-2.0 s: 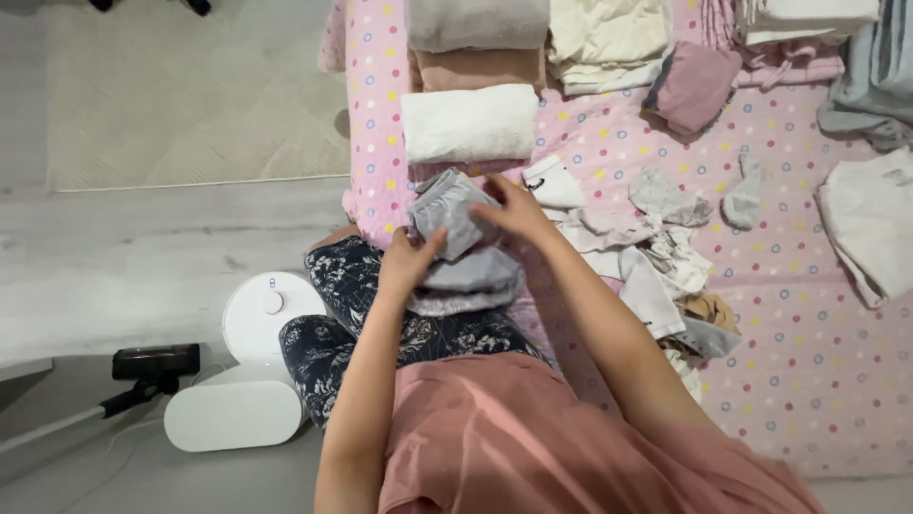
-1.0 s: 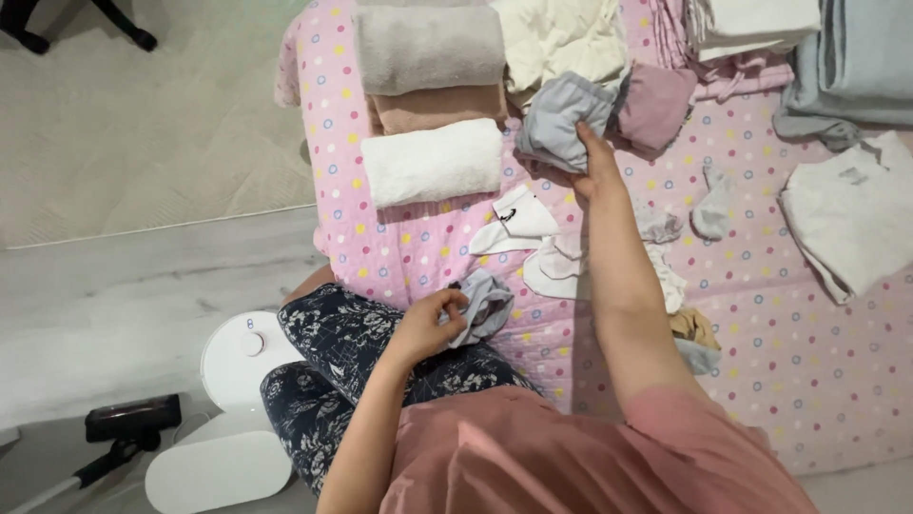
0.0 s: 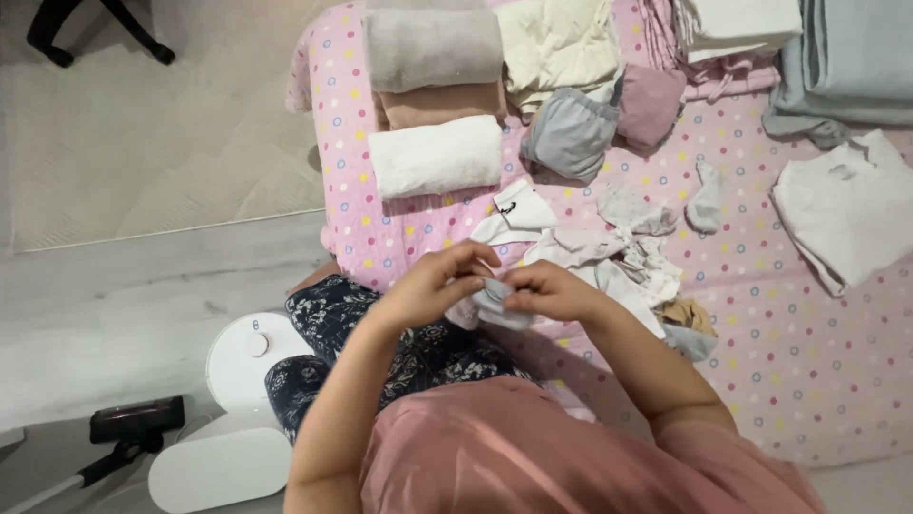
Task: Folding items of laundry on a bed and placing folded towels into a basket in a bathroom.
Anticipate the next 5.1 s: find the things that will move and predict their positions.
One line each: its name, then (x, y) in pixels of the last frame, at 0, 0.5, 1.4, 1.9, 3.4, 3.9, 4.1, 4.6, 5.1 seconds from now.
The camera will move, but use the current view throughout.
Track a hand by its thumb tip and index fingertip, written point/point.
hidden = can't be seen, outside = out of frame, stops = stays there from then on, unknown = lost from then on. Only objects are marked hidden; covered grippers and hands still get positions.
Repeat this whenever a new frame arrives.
grey lace-trimmed underwear: (492, 303) (473, 312) (426, 257) (481, 291) (511, 258) (496, 276) (511, 267) (529, 269) (516, 270)
left hand: (478, 281)/(492, 263) (438, 282)/(438, 278) (368, 307)/(376, 291) (387, 288)/(363, 273) (469, 262)/(460, 238) (451, 300)/(439, 299) (496, 298)/(479, 291) (502, 303)/(515, 287) (496, 294)/(501, 286)
right hand: (507, 306)/(518, 304) (530, 333)/(540, 315) (495, 243)/(484, 234) (601, 236)/(591, 219) (520, 203)/(539, 181) (522, 304)/(519, 299) (533, 305)/(525, 291) (535, 288)/(545, 280) (533, 298)/(516, 280)

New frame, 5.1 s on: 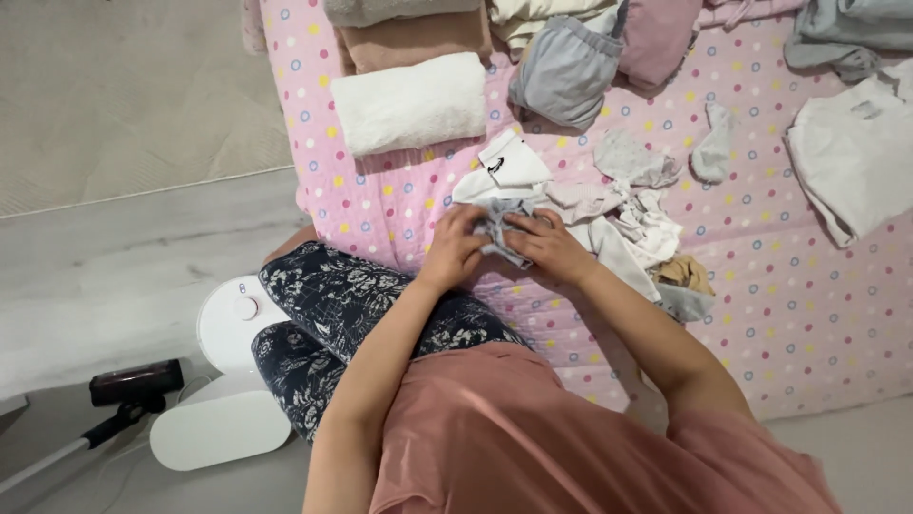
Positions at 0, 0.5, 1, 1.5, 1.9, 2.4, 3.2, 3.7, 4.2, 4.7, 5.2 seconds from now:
grey lace-trimmed underwear: (504, 228) (647, 110) (655, 11) (656, 27) (643, 10) (650, 22) (658, 45) stops
tan underwear with grey trim: (685, 274) (685, 274) (685, 274) (685, 274) hidden hidden (666, 272) (577, 216) (470, 191) (481, 195) (487, 200)
white sock with black logo: (618, 257) (618, 257) (618, 257) (618, 257) (618, 257) (618, 257) (612, 272) (537, 288) stops
grey dotted sock: (685, 303) hidden hidden hidden hidden hidden (646, 304) (524, 273) stops
bunch of white patterned socks: (643, 223) (643, 223) (643, 223) (643, 223) (643, 223) (640, 225) (635, 228) (622, 228) (602, 229) (565, 229) (565, 229)
left hand: (483, 254)/(489, 245) (470, 191)/(483, 202) (444, 205)/(458, 216) (441, 205)/(456, 217) (441, 206)/(457, 218) (448, 207)/(462, 219) (449, 231)/(454, 238) (472, 240)/(477, 215) (373, 212)/(368, 192) (354, 168)/(367, 140) (356, 190)/(361, 168)
right hand: (524, 257)/(505, 238) (693, 80)/(665, 70) outside (660, 10)/(649, 8) outside (631, 60)/outside (665, 267)/(663, 263) (614, 213)/(608, 181) (589, 177)/(587, 160) (605, 196)/(610, 196) (603, 207)/(597, 175)

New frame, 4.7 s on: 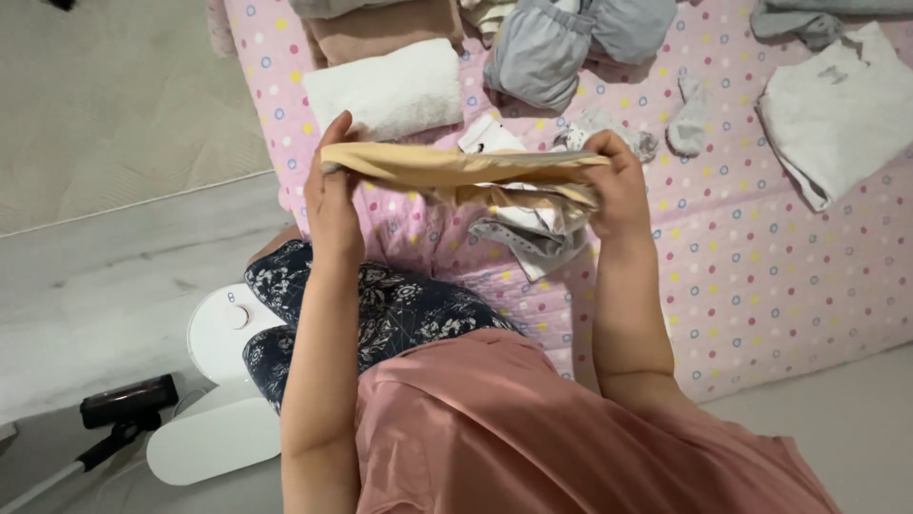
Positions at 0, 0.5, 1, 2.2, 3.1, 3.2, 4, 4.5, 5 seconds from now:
tan underwear with grey trim: (464, 170) (471, 173) (480, 200) (473, 291) (443, 206) (442, 211) (430, 194) (467, 172) (467, 178)
left hand: (334, 150)/(345, 123) (337, 172)/(341, 150) (357, 206)/(372, 174) (356, 323)/(336, 318) (356, 187)/(361, 189) (356, 183)/(356, 186) (351, 187)/(348, 186) (465, 177)/(453, 172) (449, 197)/(453, 166)
right hand: (587, 166)/(592, 166) (586, 176)/(578, 145) (597, 160)/(593, 156) (602, 244)/(572, 232) (505, 133)/(511, 147) (497, 135)/(505, 124) (442, 176)/(436, 161) (461, 171)/(459, 147) (483, 145)/(505, 141)

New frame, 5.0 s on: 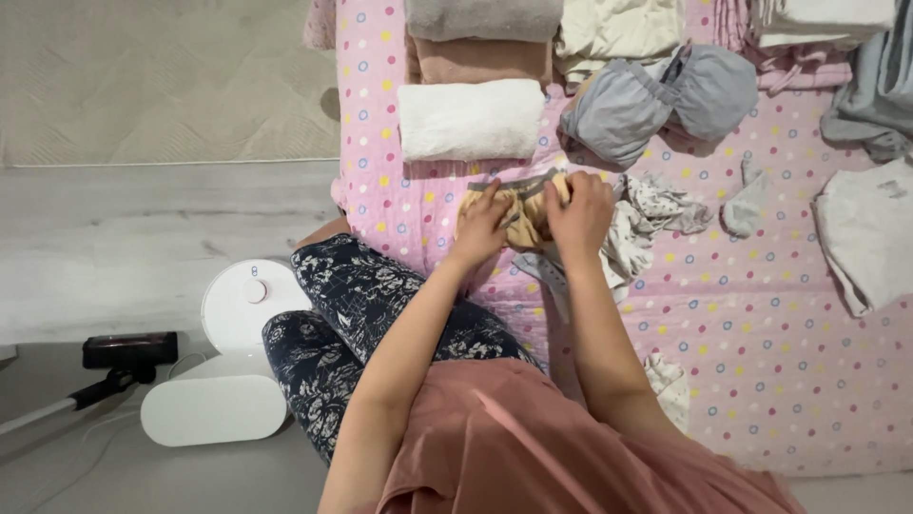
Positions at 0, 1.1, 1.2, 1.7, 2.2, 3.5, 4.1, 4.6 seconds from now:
tan underwear with grey trim: (522, 213) (627, 196) (702, 154) (703, 84) (719, 93) stops
white sock with black logo: (552, 184) (552, 184) (552, 184) (552, 184) (589, 186) (509, 227) stops
white sock with black logo: (580, 284) (580, 284) (580, 284) (580, 284) (580, 284) (591, 289) (527, 273) (499, 246)
left hand: (500, 227)/(510, 198) (502, 219)/(515, 216) (482, 229)/(491, 226) (467, 229)/(473, 233) (577, 187)/(562, 179) (447, 223)/(452, 219) (520, 280)/(516, 261) (481, 193)/(482, 186)
right hand: (548, 186)/(569, 187) (655, 193)/(666, 170) (746, 146)/(753, 120) (735, 50)/(754, 36) (709, 259)/(710, 249) (613, 324)/(616, 297) (536, 285)/(540, 260) (518, 265)/(512, 256)

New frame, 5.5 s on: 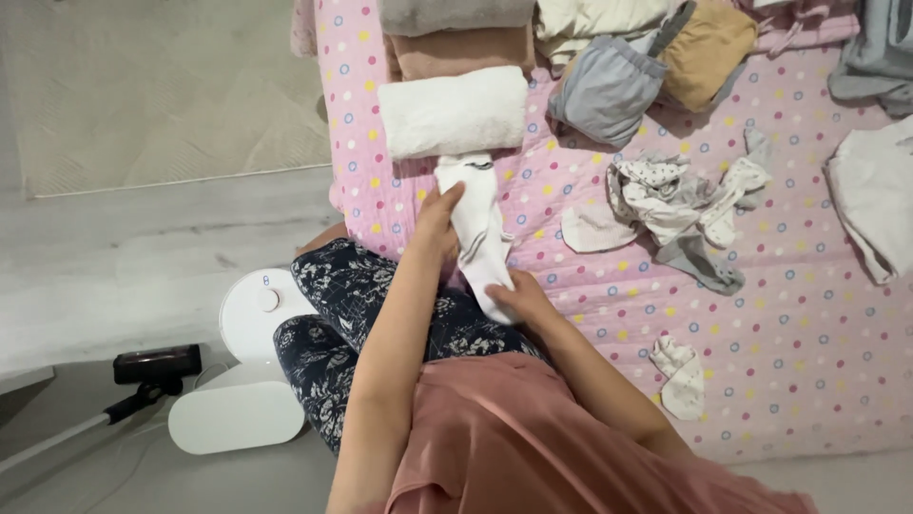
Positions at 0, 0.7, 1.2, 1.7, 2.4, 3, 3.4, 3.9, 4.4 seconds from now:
white sock with black logo: (481, 236) (502, 216) (488, 247) (487, 273) (487, 273) (494, 255) (487, 215) stops
left hand: (462, 186)/(464, 174) (433, 209)/(409, 181) (404, 223)/(414, 213) (443, 199)/(425, 195) (411, 184)/(397, 189) (422, 248)/(429, 244) (419, 240)/(424, 220) (452, 210)/(415, 185) (413, 221)/(373, 191)
right hand: (489, 288)/(491, 276) (581, 225)/(586, 218) (582, 276)/(576, 270) (536, 227)/(553, 209) (557, 205)/(568, 203) (568, 264)/(563, 250) (552, 248)/(545, 237) (456, 244)/(455, 200) (528, 218)/(553, 179)

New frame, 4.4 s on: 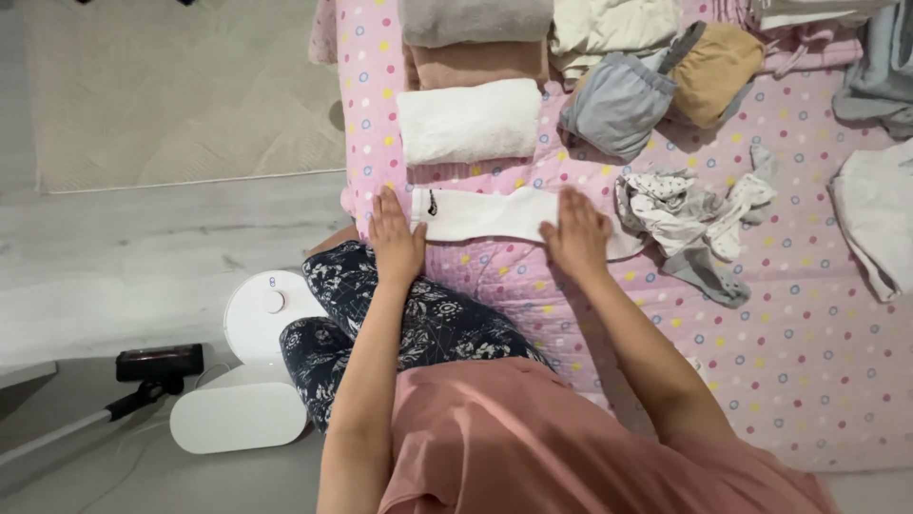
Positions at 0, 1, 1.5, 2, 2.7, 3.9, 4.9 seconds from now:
white sock with black logo: (496, 214) (444, 215) (451, 218) (455, 221) (473, 214) (481, 214) (461, 227)
white sock with black logo: (496, 217) (444, 215) (451, 218) (455, 220) (473, 214) (481, 214) (461, 227)
left hand: (426, 223)/(388, 193) (477, 250)/(468, 231) (456, 228)/(460, 237) (438, 221)/(396, 217) (478, 242)/(456, 213) (472, 241)/(474, 234) (479, 226)/(484, 220)
right hand: (539, 224)/(565, 187) (419, 213)/(428, 198) (478, 216)/(481, 196) (474, 221)/(503, 214) (489, 214)/(488, 189) (479, 226)/(489, 194) (488, 247)/(465, 202)

